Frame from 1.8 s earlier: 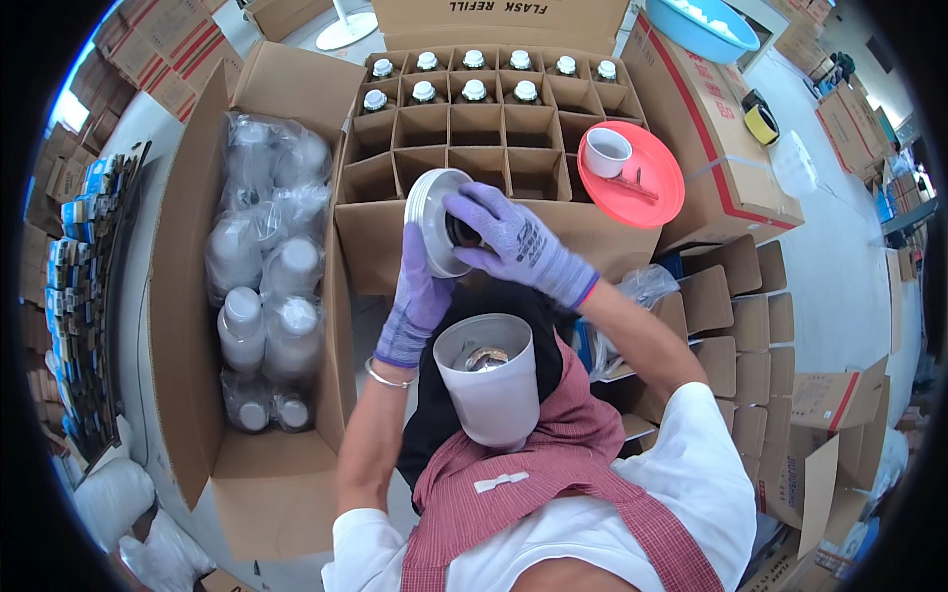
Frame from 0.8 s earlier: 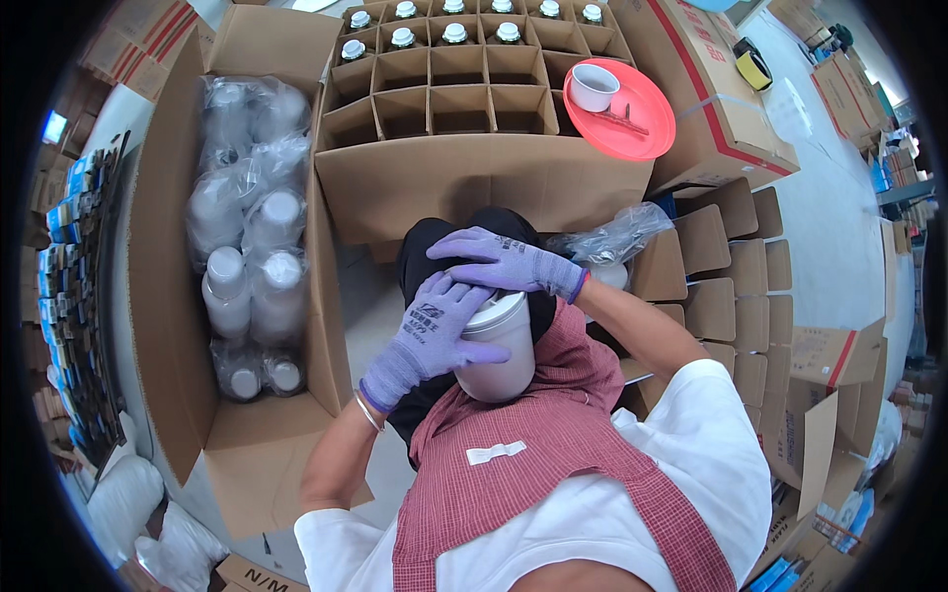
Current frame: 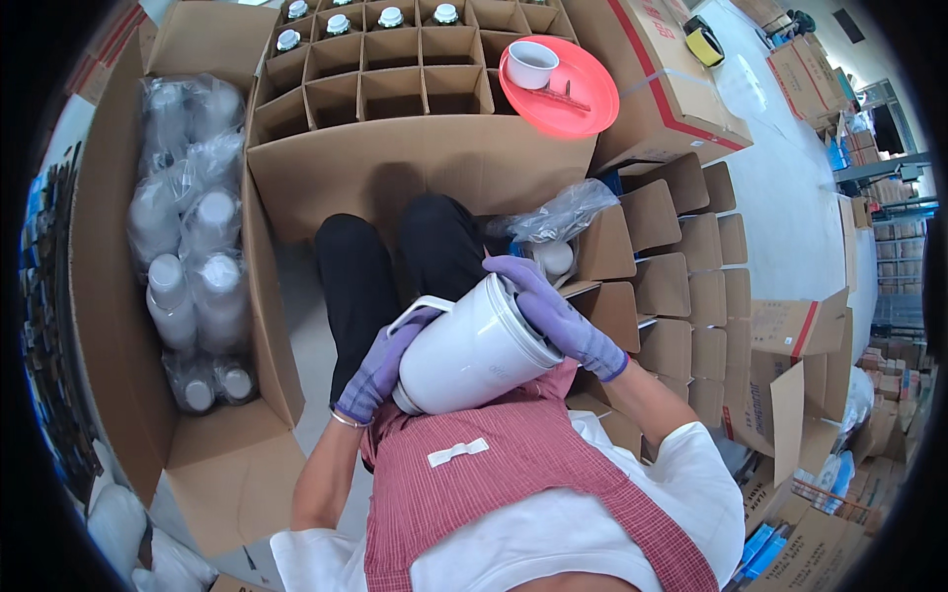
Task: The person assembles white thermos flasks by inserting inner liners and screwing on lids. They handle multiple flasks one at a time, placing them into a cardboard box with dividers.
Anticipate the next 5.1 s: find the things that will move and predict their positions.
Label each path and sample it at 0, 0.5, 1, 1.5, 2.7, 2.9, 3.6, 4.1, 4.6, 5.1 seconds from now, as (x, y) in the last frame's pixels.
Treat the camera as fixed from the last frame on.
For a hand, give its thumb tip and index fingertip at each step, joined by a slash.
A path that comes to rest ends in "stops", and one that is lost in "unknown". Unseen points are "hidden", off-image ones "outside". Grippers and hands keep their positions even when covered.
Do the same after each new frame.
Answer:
white thermos flask body with handle: (467, 352) (462, 307) (443, 291) (447, 285) (442, 270) (430, 296) (411, 255) (339, 161) (338, 102) (347, 146)
round white flask base with black center: (526, 320) (535, 286) (513, 259) (515, 263) (511, 243) (499, 256) (465, 203) (335, 75) hidden hidden
white cup lid: (532, 64) (532, 64) (532, 64) (532, 64) (532, 64) (532, 64) (532, 64) (532, 64) (466, 163) (445, 202)
left hand: (423, 324)/(438, 323) (402, 296)/(415, 276) (374, 275)/(397, 260) (375, 288)/(398, 256) (382, 262)/(397, 240) (365, 259)/(390, 255) (343, 240)/(365, 231) (289, 197)/(303, 171) (320, 164)/(338, 132) (371, 211)/(366, 182)
right hand: (514, 314)/(494, 269) (514, 260)/(507, 230) (501, 245)/(493, 193) (487, 247)/(479, 202) (499, 211)/(477, 185) (495, 255)/(463, 170) (465, 224)/(442, 146) (485, 100)/(498, 69) (474, 202)/(471, 144) (483, 158)/(452, 159)

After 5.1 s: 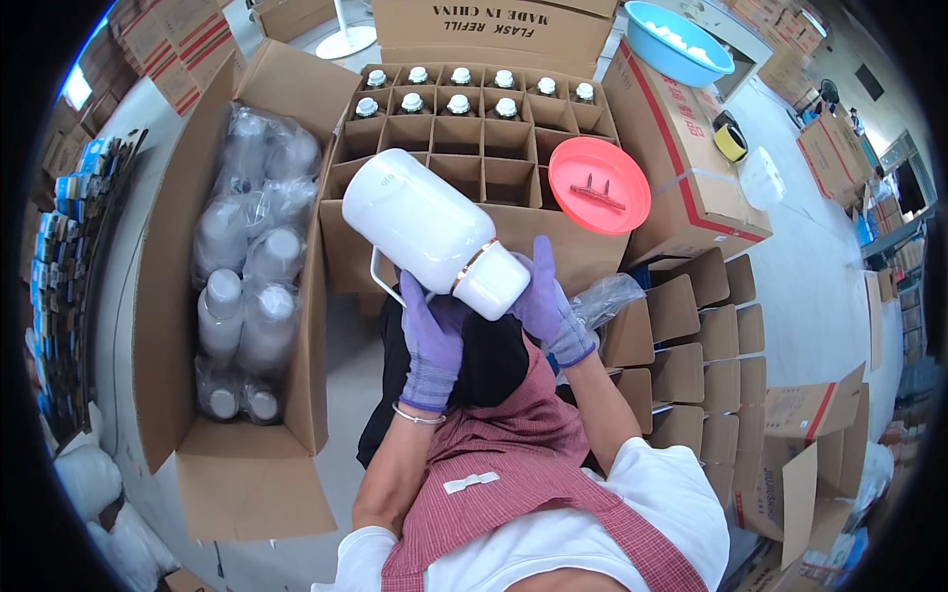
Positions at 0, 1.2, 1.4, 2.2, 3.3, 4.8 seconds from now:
white thermos flask body with handle: (419, 222) (454, 367) (454, 367) (454, 367) (454, 367) (586, 423)
white cup lid: (493, 283) (467, 435) (467, 435) (467, 435) (467, 435) hidden
clear plastic bag: (270, 326) (271, 317) (290, 263) (429, 215) (451, 329) (586, 419)
left hand: (431, 280)/(429, 255) (260, 272)/(270, 277) (264, 197)/(286, 189) (372, 217)/(387, 214) (389, 408)/(391, 377) (362, 365)/(362, 341)
right hand: (529, 250)/(503, 246) (413, 269)/(405, 243) (331, 260)/(331, 228) (477, 234)/(490, 209) (504, 426)/(499, 412) (597, 425)/(613, 388)

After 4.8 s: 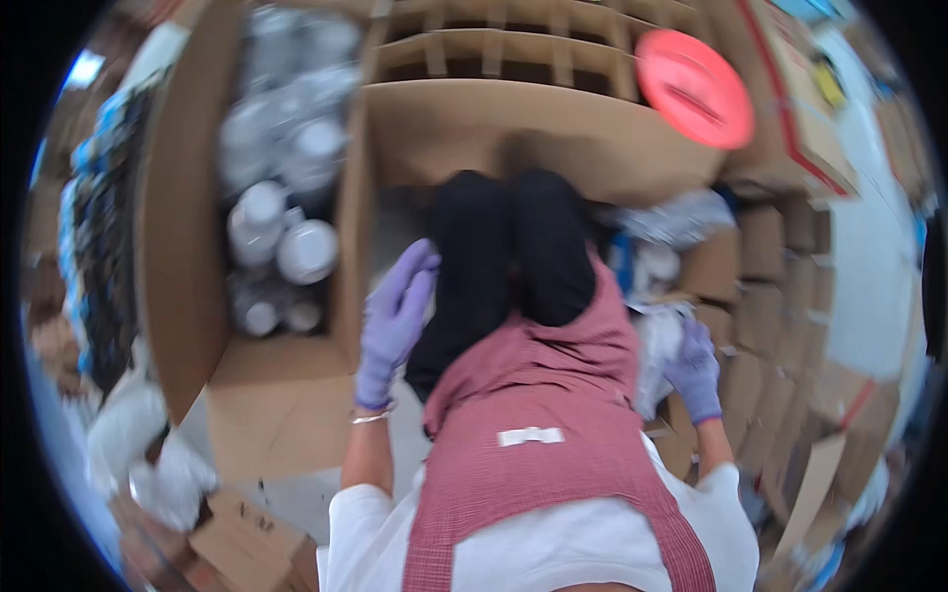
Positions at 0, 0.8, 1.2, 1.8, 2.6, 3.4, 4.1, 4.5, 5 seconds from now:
white thermos flask body with handle: (304, 259) (301, 255) (300, 253) (494, 175) (533, 286) (533, 286) (522, 262) (528, 240) (536, 267)
white cup lid: (308, 249) (277, 213) (648, 75) (683, 89) stops
round white flask base with black center: hidden hidden hidden (542, 88) (531, 237) (497, 108) (569, 50) (576, 45) (576, 45)
silver glass flask liner with white stopper: outside outside outside outside outside outside outside outside (552, 69)
left hand: (418, 273)/(418, 243) (322, 232)/(265, 179) (326, 234)/(322, 199) (421, 280)/(406, 247) (404, 234)/(438, 211) (480, 136)/(507, 124) (545, 202)/(555, 165) (552, 194)/(560, 160) (512, 128)/(447, 53)
right hand: (664, 355)/(687, 317) (538, 258)/(545, 180) (632, 102)/(643, 83) (551, 142)/(551, 101) (607, 230)/(603, 209) (523, 150)/(522, 90) (559, 32)/(580, 27) outside (633, 70)/(607, 65)

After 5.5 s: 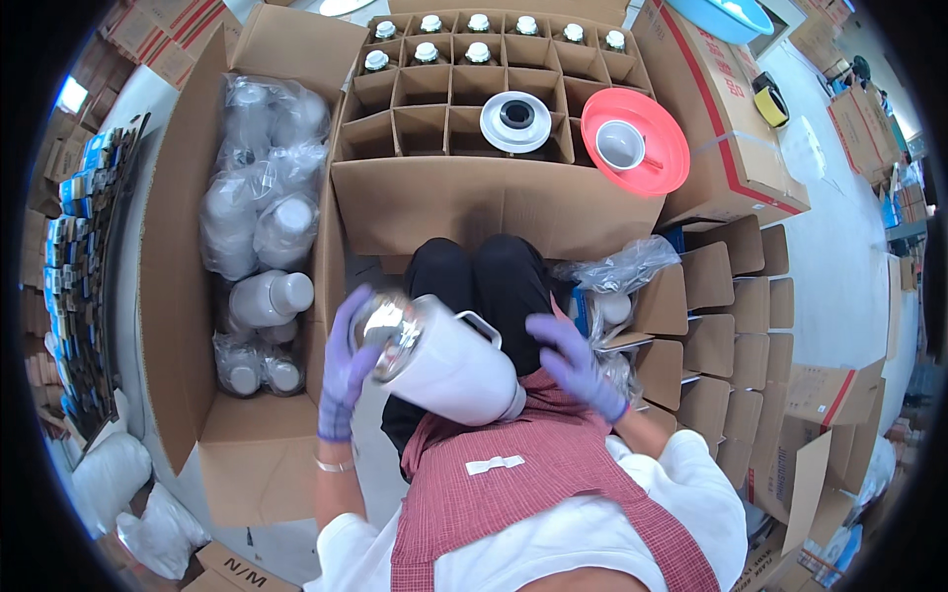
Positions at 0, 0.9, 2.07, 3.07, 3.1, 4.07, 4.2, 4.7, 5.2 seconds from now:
white thermos flask body with handle: (452, 367) (414, 309) (482, 353) (482, 353) (482, 353) (484, 376) (485, 376) (524, 372) (528, 340)
round white flask base with black center: (515, 121) (515, 121) (454, 130) (457, 146) (471, 161) (466, 328) (471, 333) (575, 356) (580, 333)
silver glass flask liner with white stopper: (390, 329) (450, 266) (477, 331) (477, 331) (477, 331) hidden hidden hidden hidden
left hand: (384, 343)/(370, 290) (409, 316)/(417, 293) (401, 189)/(416, 175) (487, 194)/(455, 137) (497, 211)/(469, 147) (452, 362)/(477, 314) (465, 366)/(478, 314) (479, 331)/(470, 308) (482, 342)/(496, 323)
right hand: (540, 352)/(530, 323) (422, 321)/(435, 197) (463, 162)/(451, 118) (444, 188)/(461, 122) (461, 174)/(461, 130) (467, 299)/(457, 275) (463, 299)/(445, 285) (568, 376)/(577, 337) (564, 284)/(533, 285)

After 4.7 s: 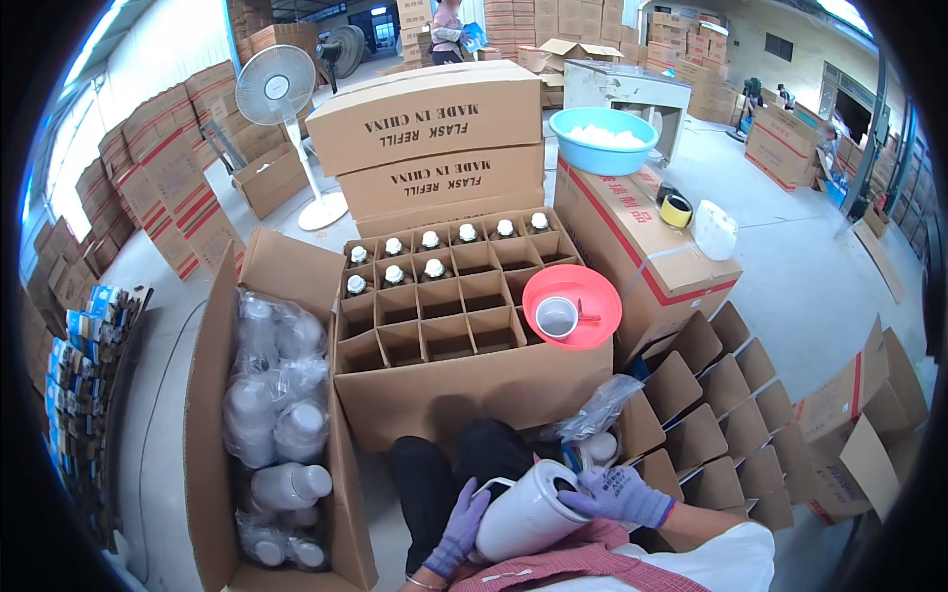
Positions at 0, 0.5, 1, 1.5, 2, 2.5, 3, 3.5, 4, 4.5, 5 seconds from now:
white thermos flask body with handle: (526, 515) (517, 487) (519, 465) (505, 469) (441, 388) (452, 361) (427, 384) (401, 422) (430, 473) (428, 475) (455, 474)
white cup lid: (555, 317) (555, 317) (555, 317) (555, 317) (555, 315) (543, 368) (496, 409) (449, 492) (395, 523) (391, 518) (440, 529)
round white flask base with black center: (563, 490) (564, 472) (555, 449) (540, 437) hidden hidden hidden hidden (456, 441) (453, 446) (494, 445)
red two-pronged wrench: (588, 317) (588, 317) (588, 317) (588, 317) (588, 317) (588, 317) (588, 317) (588, 317) (568, 310) (466, 399) (515, 425)
left hand: (482, 494)/(472, 479) (480, 495)/(488, 479) (478, 460)/(485, 447) (446, 452)/(457, 445) (405, 426)/(417, 402) (427, 396)/(447, 376) (451, 426)/(443, 406) (366, 458)/(378, 435) (369, 463)/(380, 458) (377, 453)/(393, 458) (411, 470)/(413, 459)
right hand: (565, 508)/(566, 477) (543, 439)/(519, 448) (535, 432)/(528, 409) (524, 421)/(505, 398) (554, 311)/(574, 286) (542, 388)/(561, 345) (503, 429)/(500, 398) (520, 404)/(515, 391) (566, 312)/(570, 306) (493, 449)/(477, 441) (490, 421)/(491, 434)

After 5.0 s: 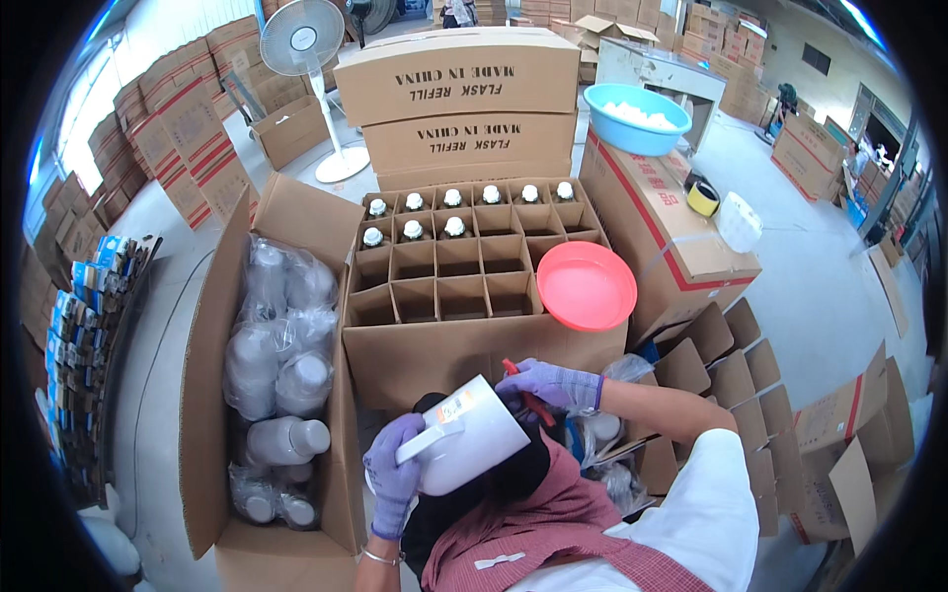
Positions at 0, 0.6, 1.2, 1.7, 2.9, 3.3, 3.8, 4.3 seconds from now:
white thermos flask body with handle: (462, 438) (482, 440) (482, 459) (478, 468) (487, 463) stops
white cup lid: (439, 495) (498, 507) (501, 520) stops
round white flask base with black center: (505, 411) (472, 387) (469, 414) (459, 424) (470, 418) stops
red two-pronged wrench: (527, 392) (585, 262) (586, 292) stops
clear plastic bag: (302, 382) (302, 382) (302, 382) (302, 382) (302, 382) (299, 350) (380, 308) (461, 285)
left hand: (417, 431)/(420, 420) (449, 468)/(439, 449) (437, 463)/(442, 449) (448, 476)/(442, 454) (336, 433)/(301, 403) (319, 347)/(319, 350) (342, 337)/(350, 309) (409, 325)/(422, 323)
right hand: (502, 386)/(501, 400) (562, 272)/(576, 268) (535, 309)/(539, 290) (460, 433)/(452, 419) (485, 409)/(470, 406) (454, 383)/(444, 371) (419, 270)/(413, 276) (439, 331)/(439, 293)

